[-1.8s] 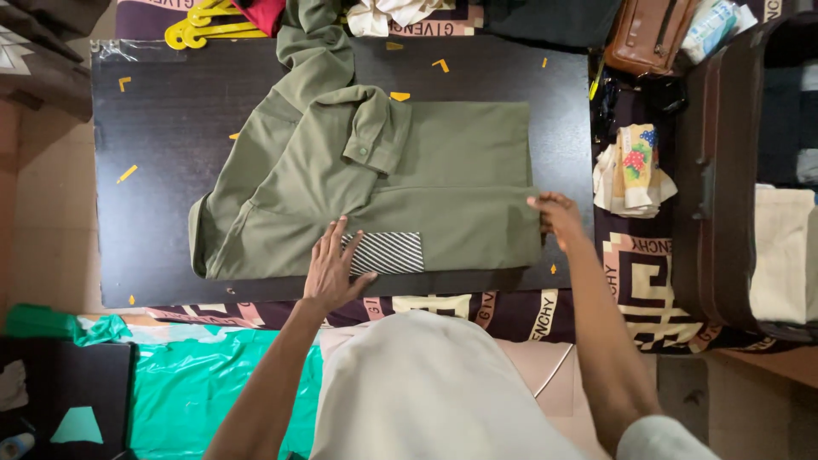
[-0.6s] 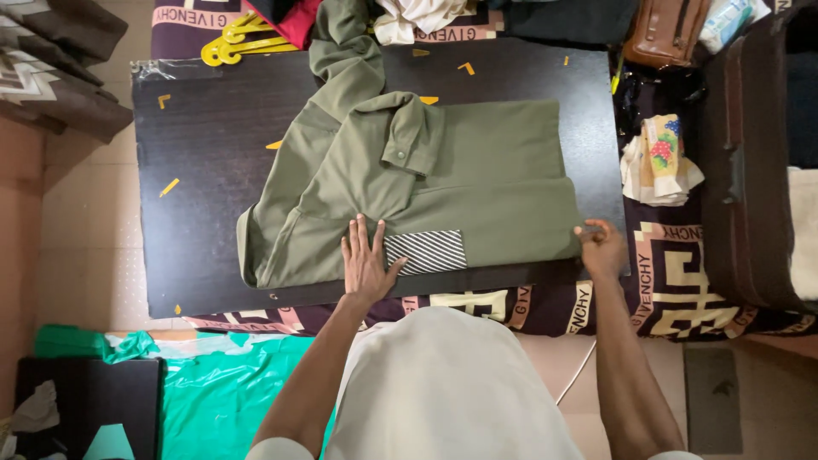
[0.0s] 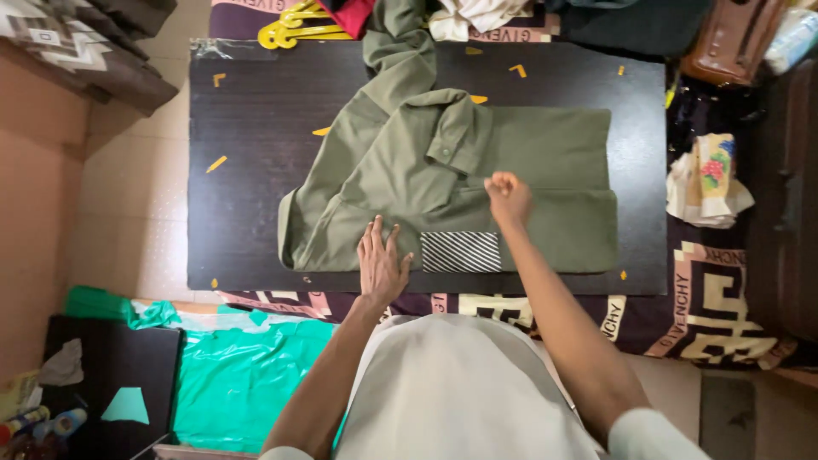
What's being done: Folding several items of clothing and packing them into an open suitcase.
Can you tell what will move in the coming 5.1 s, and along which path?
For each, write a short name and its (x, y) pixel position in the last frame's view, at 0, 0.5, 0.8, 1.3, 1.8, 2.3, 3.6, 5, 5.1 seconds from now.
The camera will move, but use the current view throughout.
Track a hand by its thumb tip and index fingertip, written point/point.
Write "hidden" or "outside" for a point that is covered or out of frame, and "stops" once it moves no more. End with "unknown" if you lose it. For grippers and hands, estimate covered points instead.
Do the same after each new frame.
left hand: (409, 256)/(395, 225) (402, 264)/(385, 228) (399, 261)/(382, 229) (393, 263)/(360, 234) (350, 257)/(315, 239) (410, 240)/(393, 211) (454, 263)/(446, 243) (452, 266)/(437, 244) (451, 265)/(436, 242)
right hand: (485, 181)/(495, 183) (505, 158)/(501, 158) (588, 233)/(585, 222) (595, 226)/(599, 232) (602, 227)/(610, 227) (606, 237)/(614, 234) (473, 205)/(486, 182) (435, 198)/(452, 203) (436, 207)/(449, 194)

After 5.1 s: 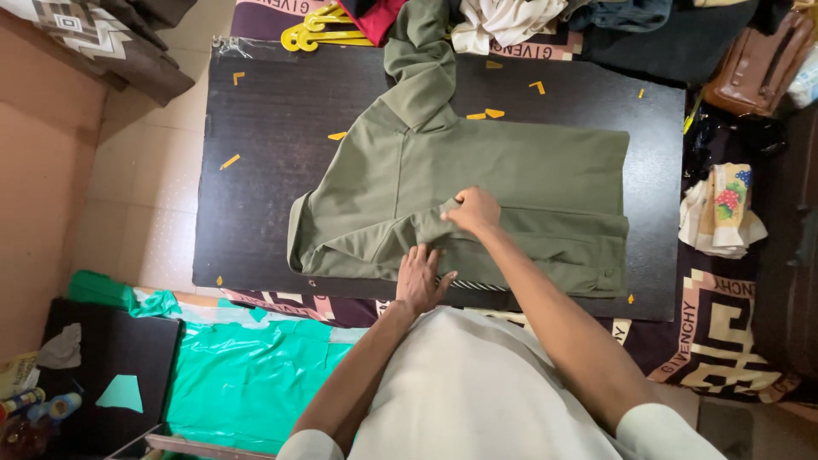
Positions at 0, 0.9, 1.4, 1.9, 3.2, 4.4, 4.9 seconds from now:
left hand: (455, 275)/(442, 251) (423, 266)/(417, 242) (407, 263)/(367, 222) (392, 259)/(354, 222) (428, 238)/(437, 208) (436, 225)/(430, 199) (450, 259)/(443, 210)
right hand: (444, 214)/(457, 202) (448, 222)/(447, 201) (429, 255)/(433, 210) (429, 254)/(434, 208) (470, 231)/(453, 202) (455, 226)/(453, 210) (449, 250)/(458, 209)

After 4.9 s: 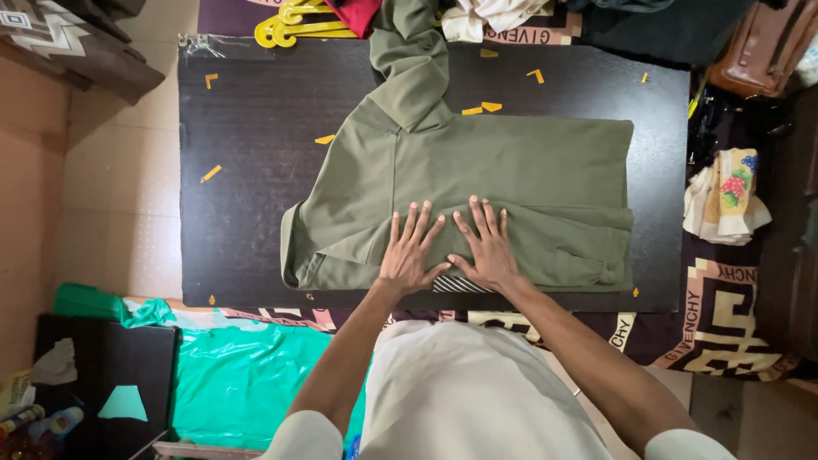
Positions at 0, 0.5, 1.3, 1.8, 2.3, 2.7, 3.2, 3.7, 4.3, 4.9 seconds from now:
olive green shirt with striped patches: (458, 198) (459, 196) (457, 197) (459, 198) (466, 195) (465, 187) (461, 221) (458, 230) (460, 230) (450, 233)
left hand: (450, 266)/(441, 215) (447, 265)/(433, 216) (401, 259)/(360, 217) (352, 150)/(341, 111) (350, 126)/(348, 114) (349, 121)/(344, 114) (335, 221)/(328, 210) (359, 278)/(349, 250) (400, 235)/(418, 216) (365, 255)/(374, 255)
right hand: (449, 256)/(456, 212) (447, 257)/(455, 211) (450, 259)/(458, 210) (575, 168)/(591, 116) (593, 150)/(602, 131) (629, 145)/(626, 134) (662, 210)/(652, 200) (625, 234)/(629, 232) (494, 207)/(494, 201) (456, 218)/(464, 173)

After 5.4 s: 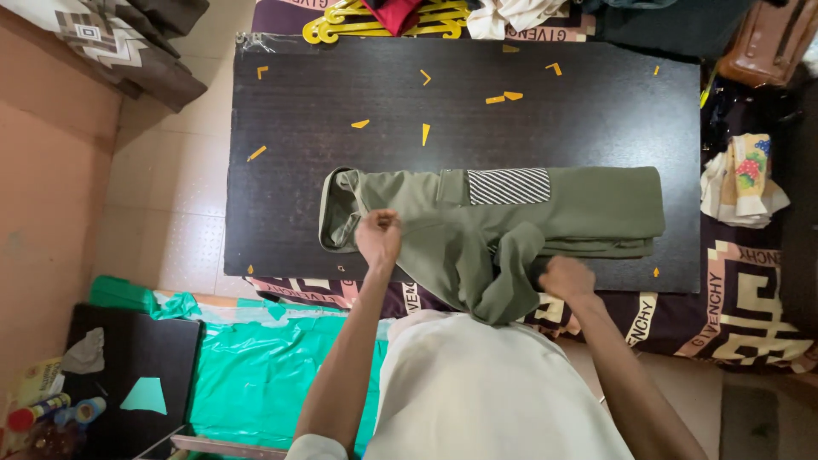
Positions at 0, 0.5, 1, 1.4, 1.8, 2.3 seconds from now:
left hand: (394, 217)/(391, 215) (374, 223)/(353, 215) (363, 192)/(362, 181) (340, 183)/(320, 162) (427, 210)/(417, 188) (424, 215)/(397, 173)
right hand: (544, 283)/(546, 278) (514, 269)/(518, 258) (580, 226)/(582, 220) (567, 235)/(575, 226) (549, 228)/(560, 214) (511, 229)/(529, 197)

